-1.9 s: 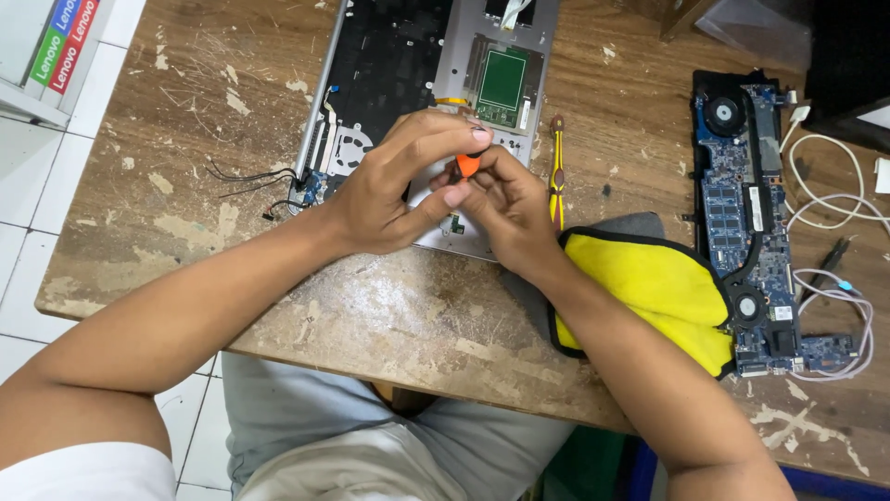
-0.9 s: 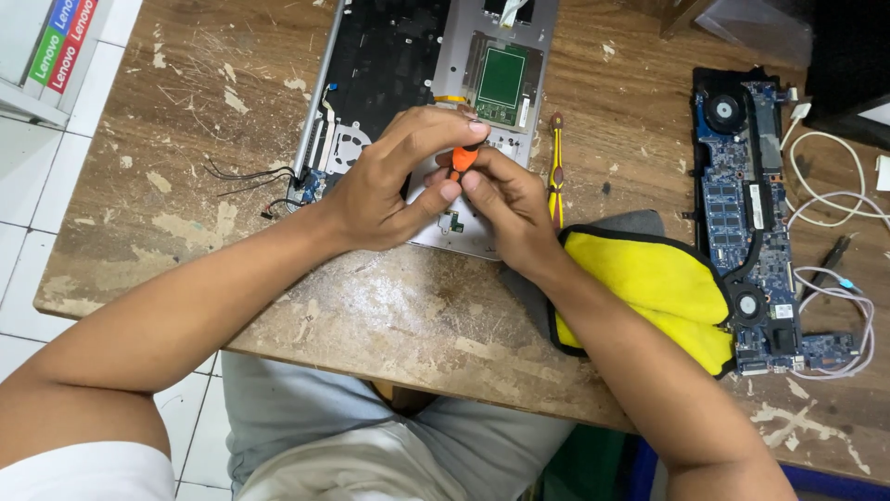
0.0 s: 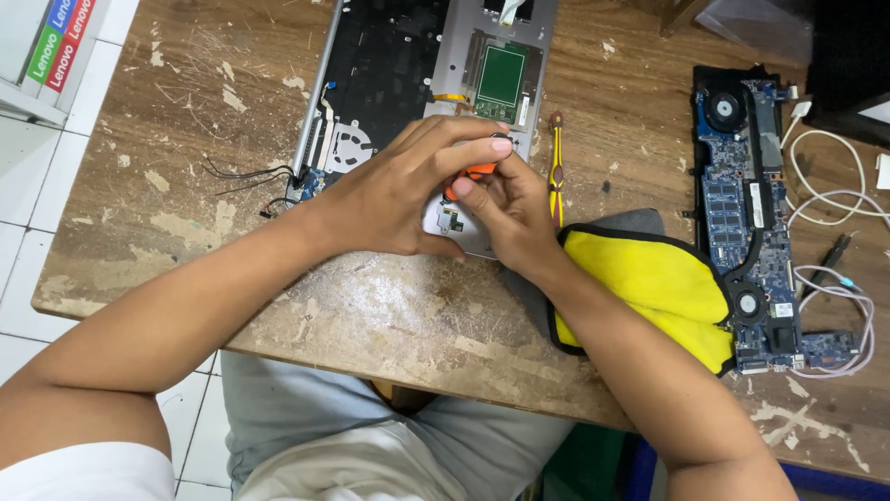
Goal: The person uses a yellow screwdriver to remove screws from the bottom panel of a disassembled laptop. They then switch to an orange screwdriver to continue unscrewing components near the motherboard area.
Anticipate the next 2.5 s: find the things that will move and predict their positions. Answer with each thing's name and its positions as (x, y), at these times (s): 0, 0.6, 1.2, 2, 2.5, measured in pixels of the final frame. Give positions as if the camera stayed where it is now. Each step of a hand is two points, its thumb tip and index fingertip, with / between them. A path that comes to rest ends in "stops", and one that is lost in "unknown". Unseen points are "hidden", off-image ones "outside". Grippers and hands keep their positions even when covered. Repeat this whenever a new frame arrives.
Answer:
orange and black screwdriver: (480, 167) (482, 166) (475, 156) (462, 175) (462, 164)
left hand: (475, 262)/(503, 143) (461, 264)/(497, 146) (457, 259)/(496, 154) (467, 188)/(477, 156) (464, 175)/(474, 145)
right hand: (459, 181)/(462, 157) (462, 185)/(457, 183) (461, 181)/(458, 163) (440, 196)/(446, 177) (447, 193)/(446, 169)

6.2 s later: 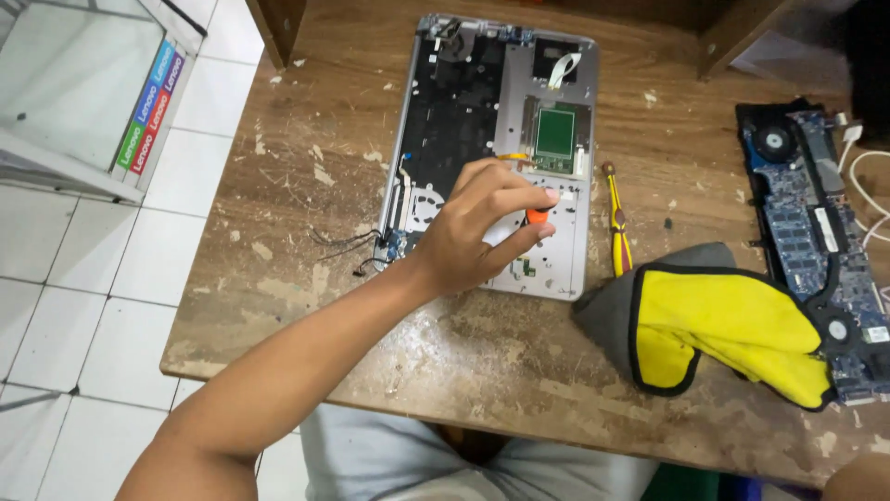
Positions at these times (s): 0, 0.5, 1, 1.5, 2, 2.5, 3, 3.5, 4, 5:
orange and black screwdriver: (537, 216) (540, 220) (549, 222) (554, 229) stops
left hand: (549, 225)/(551, 197) (554, 234)/(560, 203) (544, 229)/(561, 205) (533, 240)/(579, 209) (547, 247)/(581, 202) (545, 252)/(580, 210) (545, 251)/(578, 206) (547, 253)/(581, 204) (547, 245)/(574, 204) (550, 252)/(576, 207)

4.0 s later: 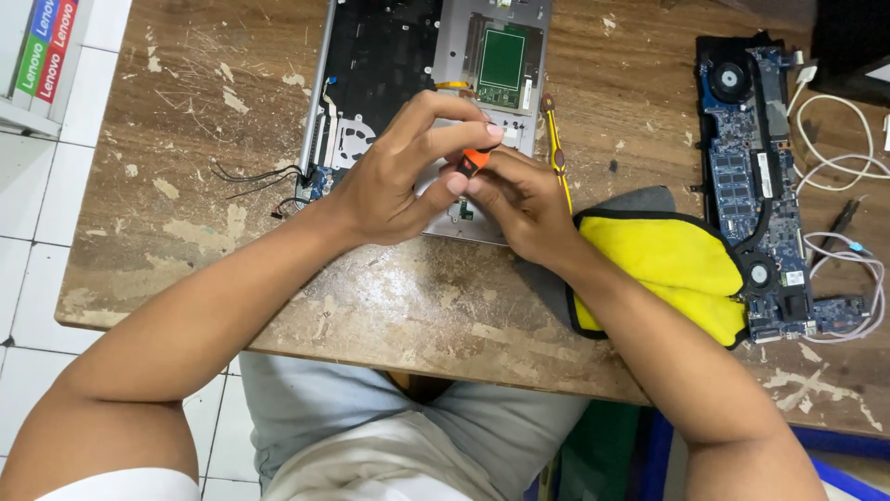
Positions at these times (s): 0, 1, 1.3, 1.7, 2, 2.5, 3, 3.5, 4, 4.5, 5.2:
left hand: (460, 179)/(492, 132) (464, 187)/(494, 136) (466, 190)/(497, 140) (470, 189)/(501, 143) (470, 189)/(497, 138) (474, 183)/(498, 137) (471, 183)/(496, 137) (471, 178)/(497, 139) (472, 181)/(494, 134) stops
right hand: (464, 183)/(456, 173) (462, 186)/(448, 166) (464, 185)/(464, 170) (466, 184)/(467, 158) (463, 187)/(453, 176) (466, 182)/(453, 170) (463, 185)/(452, 170) (462, 187)/(457, 171) (464, 182)/(454, 174) (460, 188)/(458, 171) (471, 177)/(469, 157)

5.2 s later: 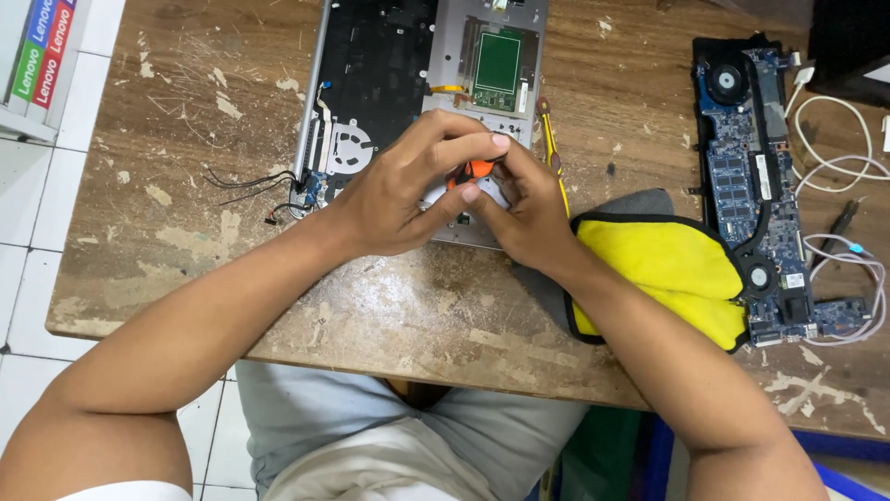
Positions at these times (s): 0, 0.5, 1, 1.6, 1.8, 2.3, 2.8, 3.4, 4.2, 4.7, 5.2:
orange and black screwdriver: (478, 170) (476, 165) (479, 163) (475, 165) (477, 165) (475, 162) (477, 161) (475, 164) (470, 168) (460, 164) (454, 165)
left hand: (473, 189)/(499, 146) (474, 186)/(498, 140) (475, 188)/(497, 137) (476, 188)/(499, 142) (477, 193)/(504, 137) (479, 188)/(503, 130) (478, 187)/(502, 130) (482, 191)/(505, 139) (474, 179)/(493, 147) (477, 177)/(478, 146) (473, 178)/(473, 145)
right hand: (467, 183)/(466, 162) (457, 191)/(458, 176) (467, 186)/(460, 175) (468, 184)/(459, 154) (466, 185)/(454, 167) (463, 184)/(450, 173) (465, 186)/(454, 171) (466, 188)/(450, 176) (464, 189)/(467, 168) (780, 358)/(815, 417) (734, 295)/(757, 325)

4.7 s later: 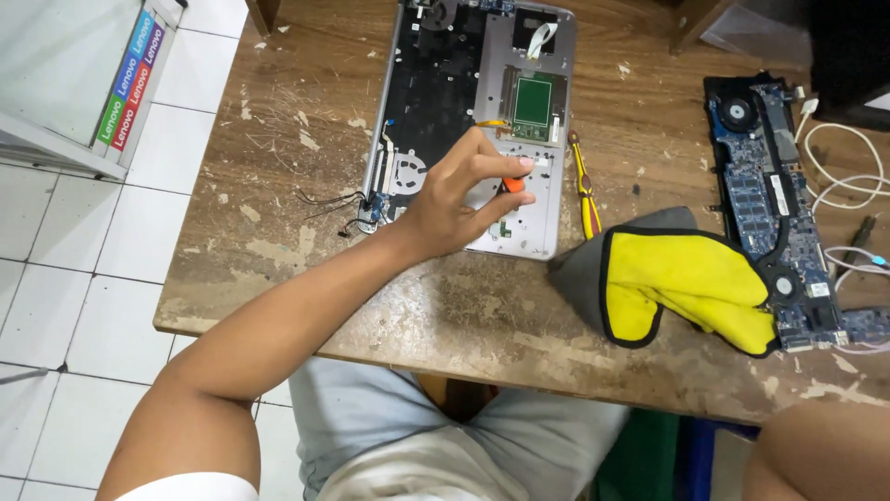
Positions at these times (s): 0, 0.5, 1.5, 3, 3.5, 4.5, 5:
left hand: (527, 195)/(530, 168) (522, 196)/(526, 168) (521, 199)/(527, 176) (523, 196)/(529, 173) (505, 214)/(535, 177) (515, 218)/(547, 176) (522, 213)/(547, 163)
right hand: (799, 335)/(832, 377) (758, 294)/(780, 317) (716, 188)/(733, 199) (714, 208)/(797, 212) (494, 222)/(529, 195) (501, 209)/(507, 197) (508, 215)/(506, 199)

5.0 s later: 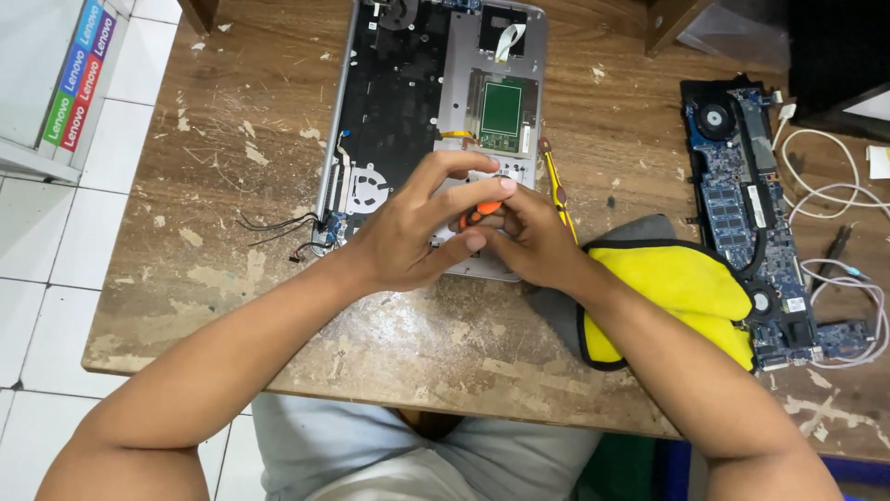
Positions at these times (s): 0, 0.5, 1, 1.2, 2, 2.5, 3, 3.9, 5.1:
right hand: (475, 234)/(473, 217) (475, 227)/(472, 206) (475, 233)/(460, 211) (474, 231)/(466, 201) (468, 230)/(467, 223) (535, 207)/(486, 194) (526, 220)/(480, 205) (510, 230)/(468, 202) (472, 238)/(468, 209)

